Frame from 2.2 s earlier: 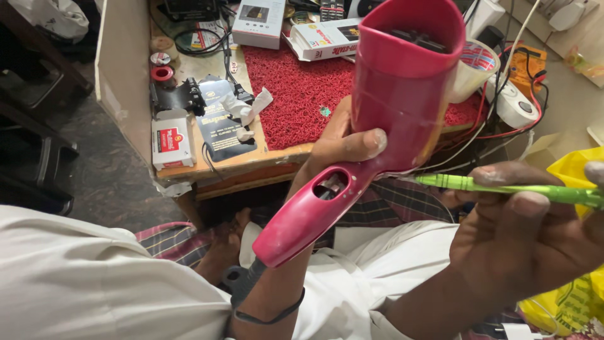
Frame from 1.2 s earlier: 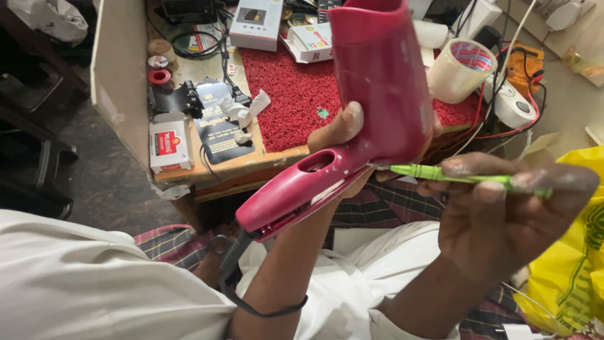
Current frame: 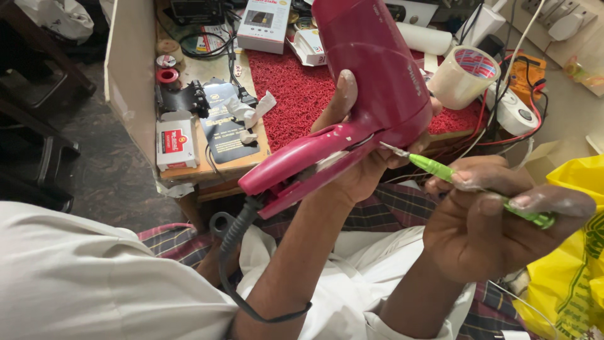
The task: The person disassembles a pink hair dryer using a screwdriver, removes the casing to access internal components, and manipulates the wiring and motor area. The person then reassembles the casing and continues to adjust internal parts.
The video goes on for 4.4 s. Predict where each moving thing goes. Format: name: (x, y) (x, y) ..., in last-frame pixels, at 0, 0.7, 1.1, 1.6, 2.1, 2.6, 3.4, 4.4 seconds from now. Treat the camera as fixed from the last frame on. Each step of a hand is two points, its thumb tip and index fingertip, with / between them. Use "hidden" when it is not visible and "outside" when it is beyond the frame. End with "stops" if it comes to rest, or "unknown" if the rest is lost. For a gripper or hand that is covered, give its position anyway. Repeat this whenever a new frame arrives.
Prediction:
pink hair dryer: (370, 104) (371, 105) (362, 95) (359, 94) (371, 106) (381, 112) (383, 112) (355, 120)
green screwdriver: (467, 183) (459, 177) (440, 168) (430, 162) (440, 167) (467, 175) (456, 171) (453, 202)
left hand: (340, 74)/(412, 90) (339, 73)/(409, 96) (317, 71)/(418, 95) (308, 71)/(429, 102) (351, 74)/(399, 92) (362, 83)/(411, 111) (361, 81)/(410, 106) (358, 137)/(366, 88)
right hand: (489, 192)/(528, 194) (480, 184)/(513, 187) (458, 176)/(492, 179) (445, 170)/(479, 173) (458, 170)/(491, 178) (490, 177)/(533, 182) (480, 177)/(520, 177) (464, 213)/(485, 202)

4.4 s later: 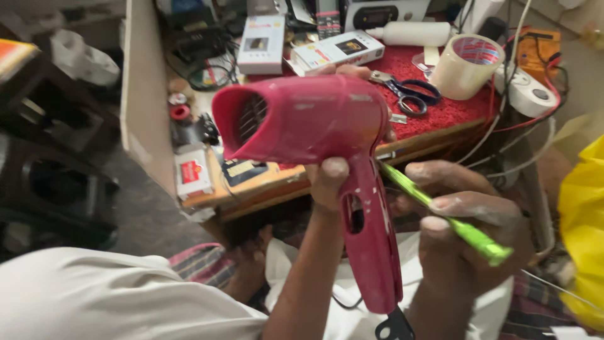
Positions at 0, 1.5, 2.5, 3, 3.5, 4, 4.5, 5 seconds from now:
pink hair dryer: (335, 137) (331, 140) (402, 139) (386, 132) (376, 128) (316, 137) (313, 129) (307, 123)
green screwdriver: (439, 208) (408, 260) (509, 227) (513, 147) (428, 140) (413, 136) stops
left hand: (335, 157)/(345, 102) (318, 172)/(358, 84) (401, 132)/(428, 148) (372, 116)/(420, 130) (378, 134)/(400, 121) (347, 160)/(300, 72) (358, 156)/(365, 94) (352, 129)/(361, 96)
right hand: (449, 219)/(473, 203) (407, 303)/(424, 286) (575, 264)/(534, 238) (516, 156)/(574, 144) (414, 136)/(418, 128) (364, 249)/(380, 191) (375, 212)/(403, 153) (349, 200)/(371, 150)

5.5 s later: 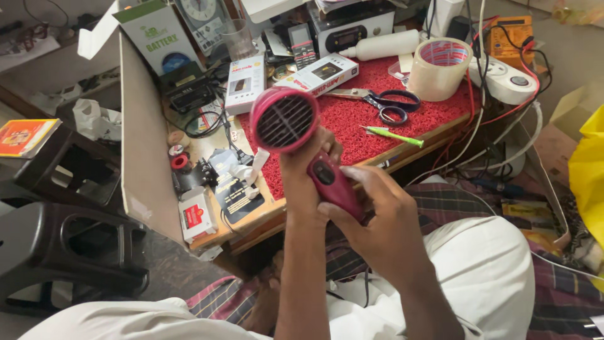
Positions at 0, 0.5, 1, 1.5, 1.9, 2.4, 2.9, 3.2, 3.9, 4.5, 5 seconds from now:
pink hair dryer: (294, 137) (341, 88) (335, 92) (334, 93) (333, 93) (357, 88) (337, 98) (320, 114) (330, 113) stops
left hand: (320, 135)/(317, 131) (321, 139)/(325, 119) (326, 135)/(328, 118) (326, 136)/(327, 117) (325, 143)/(326, 126) (314, 124)/(322, 107) (317, 127)/(313, 111) (318, 129)/(322, 124) (336, 132)/(337, 127) stops
right hand: (325, 206)/(345, 169) (360, 179)/(368, 143) (371, 168)/(369, 142) (371, 167)/(367, 144) (371, 169)/(368, 145) (363, 167)/(362, 136) (357, 158)/(349, 136) (359, 153)/(342, 139) (357, 154)/(353, 137) (355, 152)/(357, 128) (356, 165)/(351, 142)

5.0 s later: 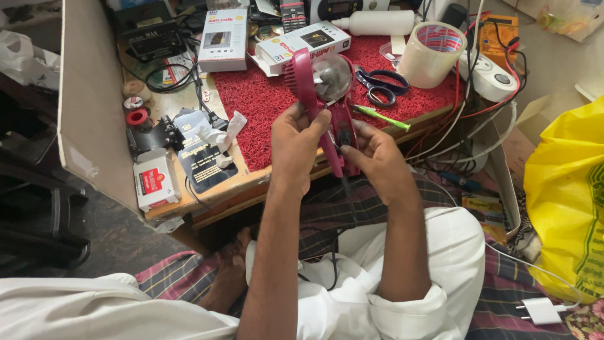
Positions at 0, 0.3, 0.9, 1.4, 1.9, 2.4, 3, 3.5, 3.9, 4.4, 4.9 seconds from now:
pink hair dryer: (326, 91) (328, 92) (337, 95) (332, 96) (331, 91) (328, 91) (331, 97) (330, 97) (331, 89) (338, 83) (343, 82)
left hand: (328, 112)/(329, 105) (331, 114)/(331, 106) (335, 122)/(334, 114) (329, 120)/(329, 115) (334, 117)/(332, 108) (333, 115)/(331, 109) (338, 121)/(335, 114) (324, 125)/(326, 117) (328, 125)/(328, 116) (335, 120)/(318, 92) (344, 118)/(308, 74)
right hand: (343, 147)/(340, 123) (342, 139)/(338, 129) (344, 136)/(346, 113) (349, 133)/(351, 107) (352, 132)/(360, 104) (349, 126)/(356, 107) (351, 125)/(346, 124) (349, 129)/(348, 113) (346, 130)/(346, 112) (353, 128)/(355, 105) (359, 126)/(359, 100)

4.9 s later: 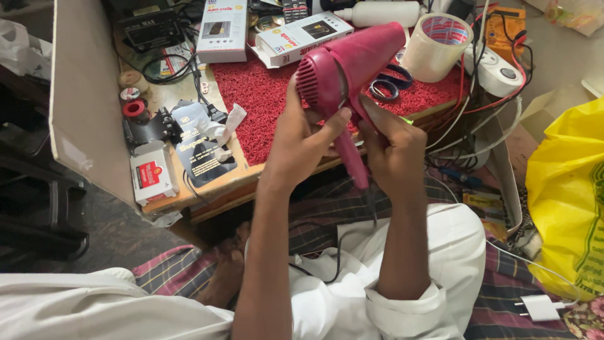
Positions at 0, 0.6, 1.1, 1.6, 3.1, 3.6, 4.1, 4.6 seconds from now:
pink hair dryer: (344, 76) (328, 78) (318, 90) (313, 92) (361, 123) (384, 132) (372, 112) (347, 104)
left hand: (345, 113)/(309, 67) (298, 93)/(270, 58) (284, 80)/(279, 61) (274, 85)/(273, 70) (370, 130)/(333, 83) (374, 158)/(361, 100) (356, 100)/(319, 56) (358, 142)/(331, 70)
right hand: (361, 121)/(361, 95) (344, 136)/(341, 105) (330, 141)/(330, 111) (334, 160)/(325, 123) (308, 187)/(319, 155) (342, 197)/(335, 167) (319, 160)/(334, 125) (320, 156)/(332, 132)

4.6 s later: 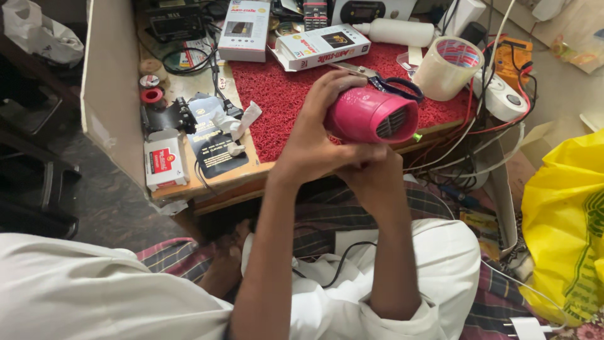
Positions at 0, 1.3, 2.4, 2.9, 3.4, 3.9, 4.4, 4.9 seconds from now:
pink hair dryer: (368, 115) (286, 87) (333, 110) (346, 112) (363, 98) (340, 91) (361, 101) (372, 114)
left hand: (377, 151)/(359, 81) (299, 81)/(263, 82) (345, 124)/(312, 78) (355, 133)/(315, 69) (369, 141)/(356, 96) (362, 129)/(359, 109) (362, 123)/(351, 83) (372, 132)/(350, 77)
right hand: (334, 162)/(348, 141) (364, 120)/(361, 101) (349, 174)/(352, 151) (333, 178)/(343, 162) (358, 146)/(374, 129) (345, 143)/(365, 106) (333, 157)/(345, 135) (333, 166)/(345, 138)

